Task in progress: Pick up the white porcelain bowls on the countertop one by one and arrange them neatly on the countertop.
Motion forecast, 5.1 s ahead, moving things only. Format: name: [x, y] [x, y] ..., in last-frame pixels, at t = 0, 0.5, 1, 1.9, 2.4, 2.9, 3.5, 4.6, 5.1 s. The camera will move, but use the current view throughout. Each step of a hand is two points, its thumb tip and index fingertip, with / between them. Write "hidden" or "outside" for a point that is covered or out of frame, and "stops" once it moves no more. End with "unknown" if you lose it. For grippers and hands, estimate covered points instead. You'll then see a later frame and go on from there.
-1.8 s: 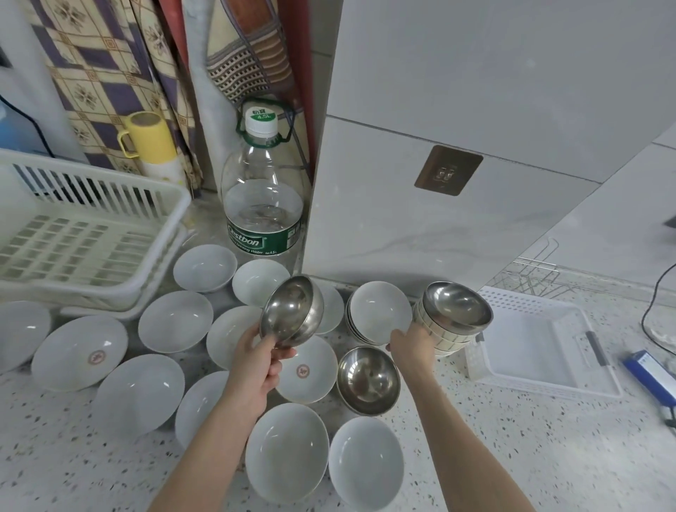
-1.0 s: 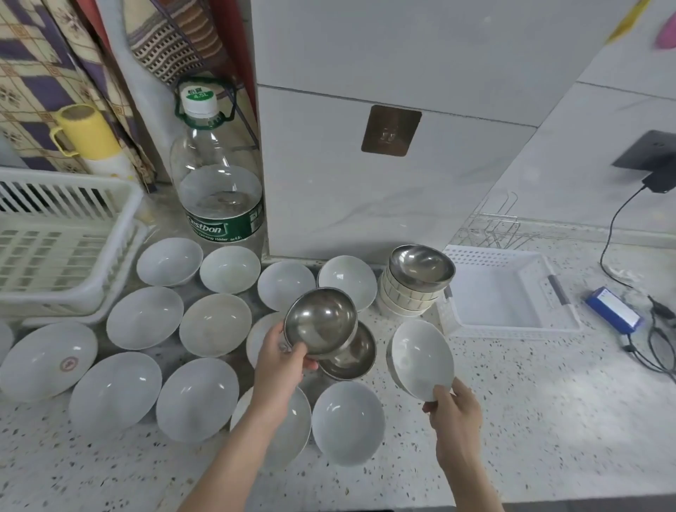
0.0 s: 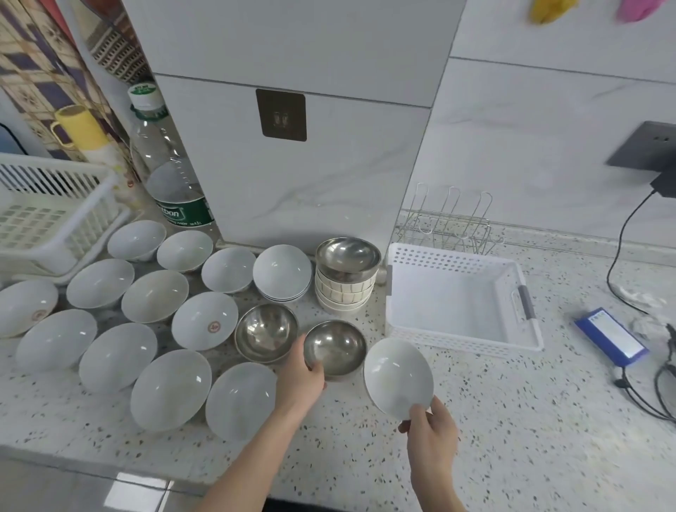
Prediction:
plain white porcelain bowl: [398, 378] [392, 385] [387, 389] [334, 412] [323, 414] [320, 413] [321, 422] stops
white bowl with red pattern outside: [282, 270] [282, 270] [282, 270] [282, 270] [282, 270] [282, 270] [282, 270] [275, 266] [217, 264]
left hand: [316, 361]/[309, 331] [339, 357]/[304, 325] [334, 365]/[292, 326] [297, 404]/[292, 383] [285, 405]/[285, 372] [285, 405]/[287, 377] [259, 296]/[244, 283] [250, 272]/[262, 250] [204, 290]/[211, 274]
right hand: [418, 409]/[408, 390] [415, 414]/[403, 400] [412, 418]/[399, 400] [359, 434]/[347, 411] [346, 430]/[340, 405] [337, 415]/[342, 406] [335, 334]/[335, 334] [311, 330]/[303, 339] [293, 285]/[296, 305]

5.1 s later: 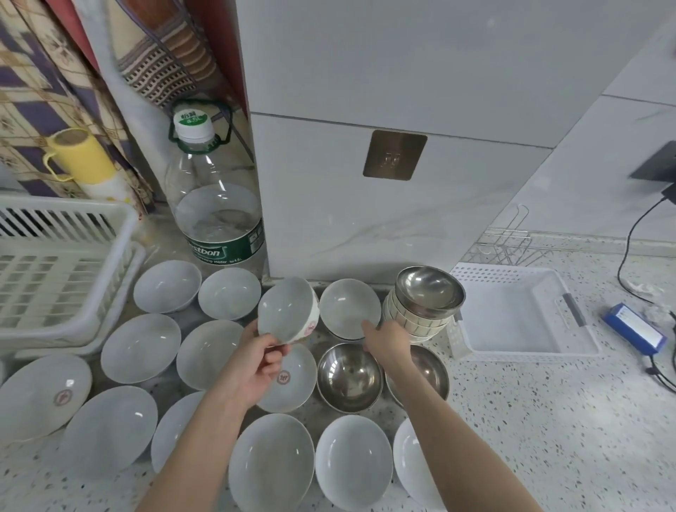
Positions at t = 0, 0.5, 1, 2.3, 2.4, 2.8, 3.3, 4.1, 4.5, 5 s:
white bowl with red pattern outside: [287, 310] [272, 323] [276, 333] [426, 398] [426, 399] [420, 409] [451, 429] [521, 483] stops
small white porcelain bowl: [350, 307] [350, 309] [353, 314] [486, 393] [482, 393] [475, 389] stops
left hand: [279, 342]/[283, 322] [265, 356]/[261, 344] [273, 368]/[268, 355] [428, 438]/[412, 399] [428, 438]/[411, 399] [422, 451]/[406, 410] [448, 470]/[434, 421] [504, 502]/[500, 447] outside/[536, 451] outside/[531, 455]
right hand: [366, 321]/[368, 341] [375, 328]/[372, 330] [382, 332]/[374, 337] [519, 402]/[506, 405] [514, 402]/[502, 404] [507, 400]/[495, 404] [520, 403]/[503, 397] [549, 492]/[555, 501] [533, 482]/[549, 496] [527, 479]/[538, 491]

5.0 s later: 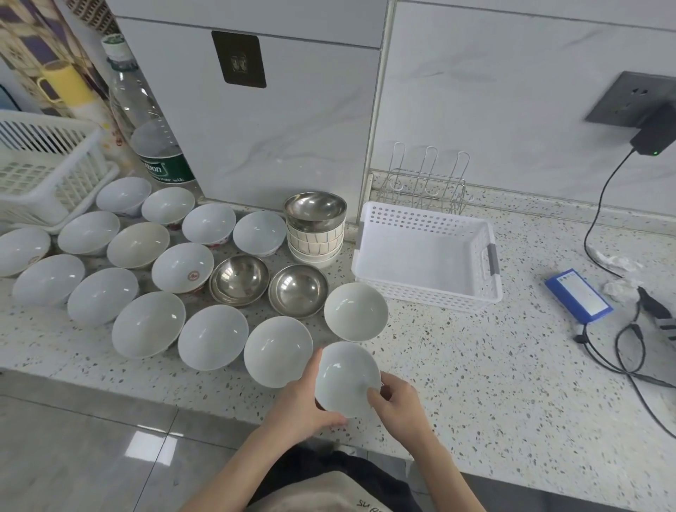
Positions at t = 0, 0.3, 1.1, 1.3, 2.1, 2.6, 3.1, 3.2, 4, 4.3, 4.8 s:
stainless steel bowl: [315, 210] [315, 210] [315, 210] [315, 210] [293, 196] [233, 220] [243, 235] [261, 244] [437, 331] [428, 325] [420, 323]
cream bowl with grid pattern: [315, 234] [315, 234] [315, 234] [315, 234] [315, 234] [317, 222] [352, 205] [370, 215] [510, 318] [500, 333] [491, 340]
left hand: [355, 418]/[345, 349] [351, 418]/[342, 347] [315, 333]/[288, 298] [289, 245]/[272, 233] [274, 198]/[280, 192] [221, 230]/[228, 233] [231, 245]/[231, 235] [247, 256]/[247, 242] [410, 341]/[414, 307] [407, 338]/[402, 305] [402, 333]/[378, 301]
right hand: [369, 389]/[367, 395] [367, 386]/[358, 379] [396, 320]/[390, 326] [381, 278]/[372, 287] [337, 229]/[345, 233] [331, 232]/[338, 224] [364, 238]/[357, 230] [383, 249]/[376, 240] [532, 353]/[523, 328] [522, 367]/[514, 339] [515, 373]/[509, 345]

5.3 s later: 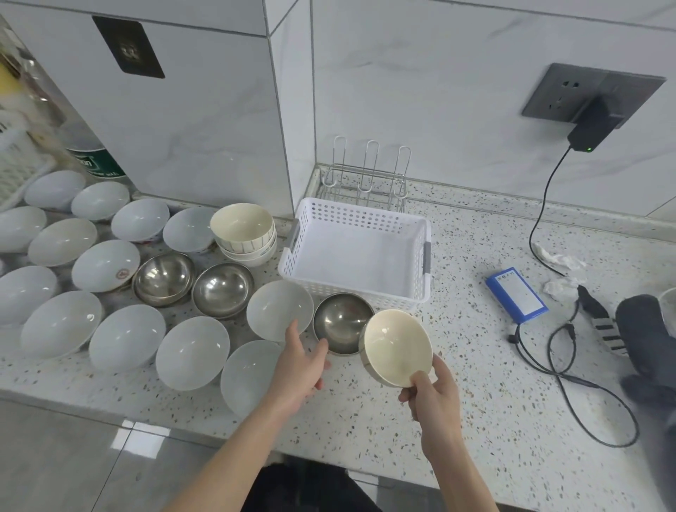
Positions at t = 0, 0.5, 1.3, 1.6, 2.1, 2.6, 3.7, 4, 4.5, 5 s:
cream bowl with grid pattern: [396, 347] [353, 389] [334, 391] [334, 389] [330, 390] [325, 390] stops
cream bowl with grid pattern: [243, 227] [243, 227] [243, 227] [243, 227] [243, 227] [243, 227] [197, 211] [171, 214] [159, 223] [216, 234]
ivory porcelain bowl: [248, 251] [248, 251] [248, 251] [248, 251] [248, 251] [248, 251] [248, 251] [250, 232] [251, 219] [364, 234]
left hand: [325, 337]/[302, 312] [304, 386]/[298, 368] [298, 387]/[301, 347] [298, 383]/[308, 348] [297, 379]/[298, 343] [238, 288]/[228, 277] [186, 230]/[190, 217] [164, 234]/[162, 220] [150, 245]/[150, 231] [206, 257]/[206, 241]
right hand: [414, 379]/[419, 346] [372, 420]/[381, 383] [351, 422]/[366, 384] [350, 421]/[363, 385] [348, 401]/[359, 384] [346, 328]/[342, 316] [272, 248]/[278, 244] [255, 246]/[268, 243] [263, 242]/[268, 220] [363, 271]/[372, 248]

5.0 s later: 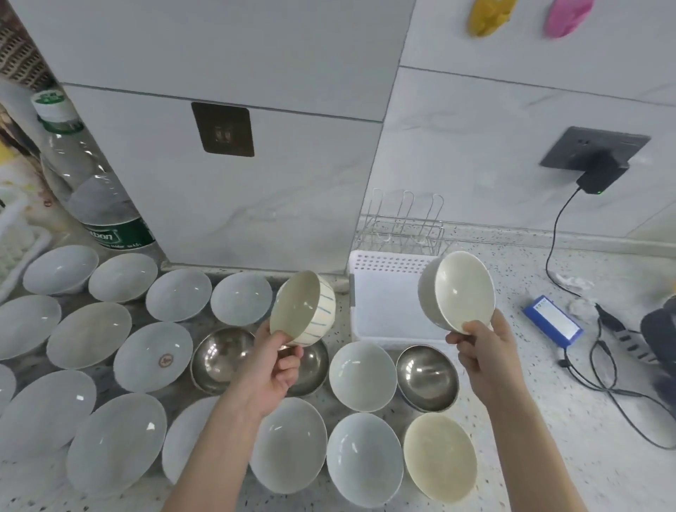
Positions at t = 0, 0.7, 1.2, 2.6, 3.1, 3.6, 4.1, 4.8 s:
cream bowl with grid pattern: [303, 308] [439, 353] [443, 366] [552, 449] [548, 461] [525, 458] [520, 457] [518, 460]
ivory porcelain bowl: [457, 291] [503, 383] [493, 383] stops
left hand: [295, 335]/[293, 317] [428, 378]/[421, 362] [432, 392]/[422, 370] [509, 458]/[510, 407] outside/[506, 419] [523, 492]/[479, 422] [501, 484]/[473, 420] [507, 475]/[465, 410]
right hand: [466, 329]/[465, 304] [529, 407]/[512, 370] [520, 406]/[506, 369] [578, 447]/[554, 440] [562, 467]/[547, 451] [540, 464]/[524, 442] [534, 460]/[512, 437] [542, 433]/[540, 422]

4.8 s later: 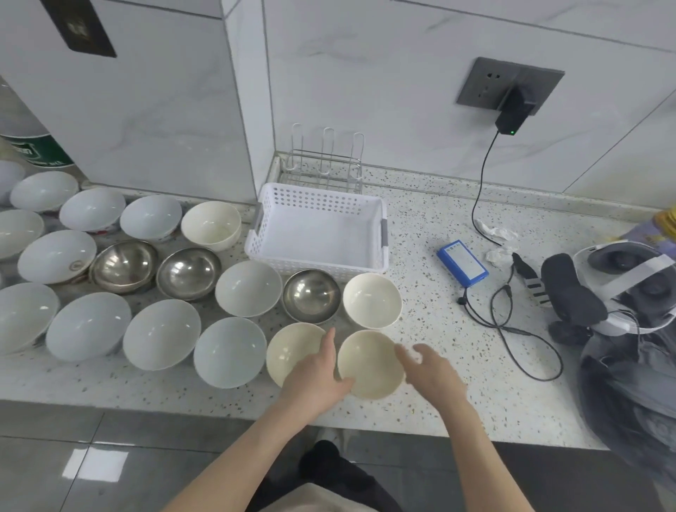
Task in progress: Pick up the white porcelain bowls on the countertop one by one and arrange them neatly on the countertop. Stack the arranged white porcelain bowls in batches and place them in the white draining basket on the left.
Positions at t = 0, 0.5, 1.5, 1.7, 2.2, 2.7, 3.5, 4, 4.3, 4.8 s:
left hand: [353, 374]/[332, 321] [31, 372]/[30, 373] outside outside outside outside outside outside outside outside
right hand: [397, 344]/[412, 342] [163, 336]/[164, 327] outside outside outside outside outside outside outside outside

